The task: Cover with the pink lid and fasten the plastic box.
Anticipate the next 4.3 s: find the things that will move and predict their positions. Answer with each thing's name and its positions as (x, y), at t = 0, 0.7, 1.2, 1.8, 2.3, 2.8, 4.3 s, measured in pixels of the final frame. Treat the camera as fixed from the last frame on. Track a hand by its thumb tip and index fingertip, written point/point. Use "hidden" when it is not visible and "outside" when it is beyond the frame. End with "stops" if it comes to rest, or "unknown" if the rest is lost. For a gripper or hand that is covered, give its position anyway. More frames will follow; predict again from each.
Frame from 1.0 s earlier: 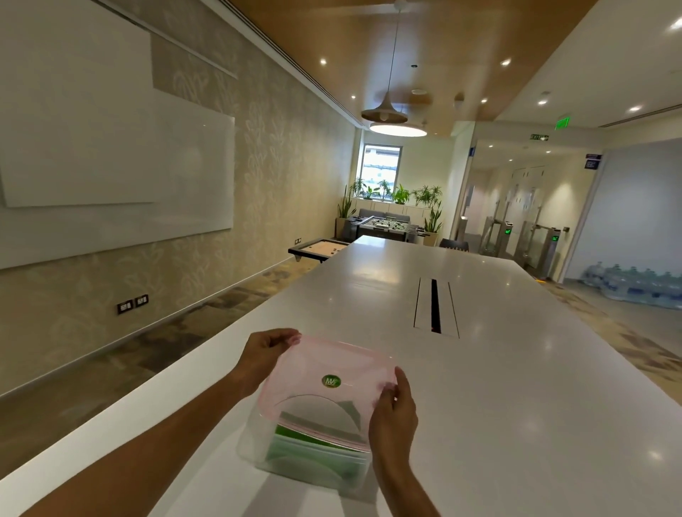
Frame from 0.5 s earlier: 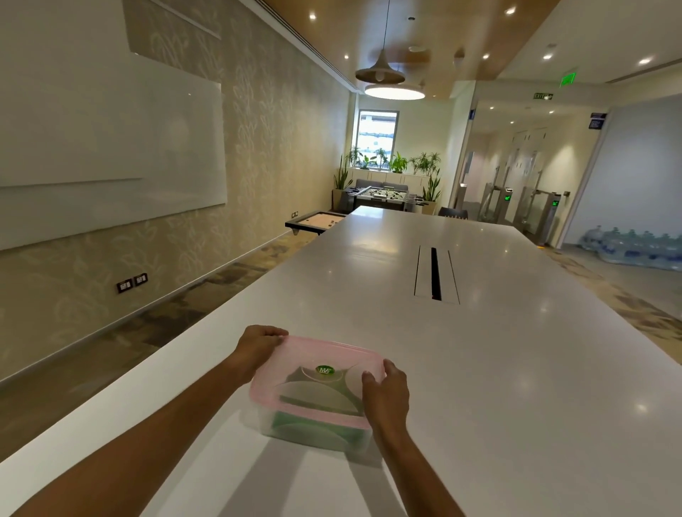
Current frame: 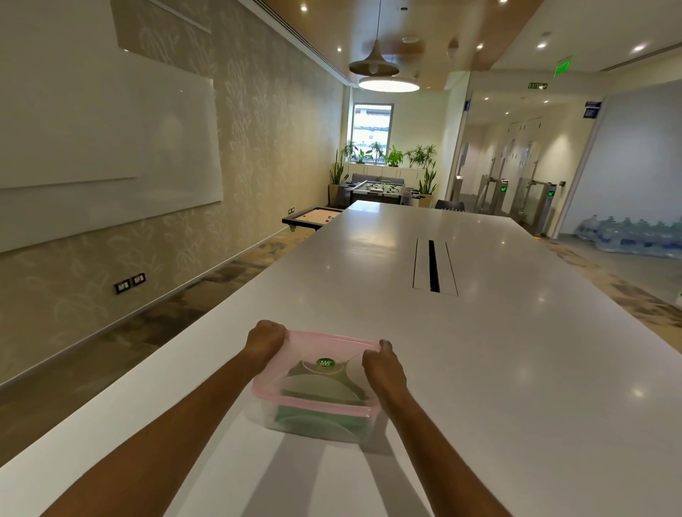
pink plastic lid: (321, 372) (323, 370) (322, 370) (320, 372) (320, 374) (352, 346) (363, 318)
clear plastic box with green contents: (320, 403) (320, 403) (320, 403) (320, 403) (316, 406) (351, 377) (361, 339)
left hand: (279, 329)/(286, 338) (283, 329)/(282, 331) (283, 329)/(280, 330) (287, 335)/(290, 336) (286, 335)/(293, 352) (306, 331)/(311, 336) (329, 321)/(327, 320)
right hand: (367, 357)/(377, 342) (378, 340)/(375, 351) (355, 338)/(383, 346) (374, 365)/(388, 360) (377, 400)/(390, 408) (403, 343)/(410, 349) (393, 296)/(383, 306)

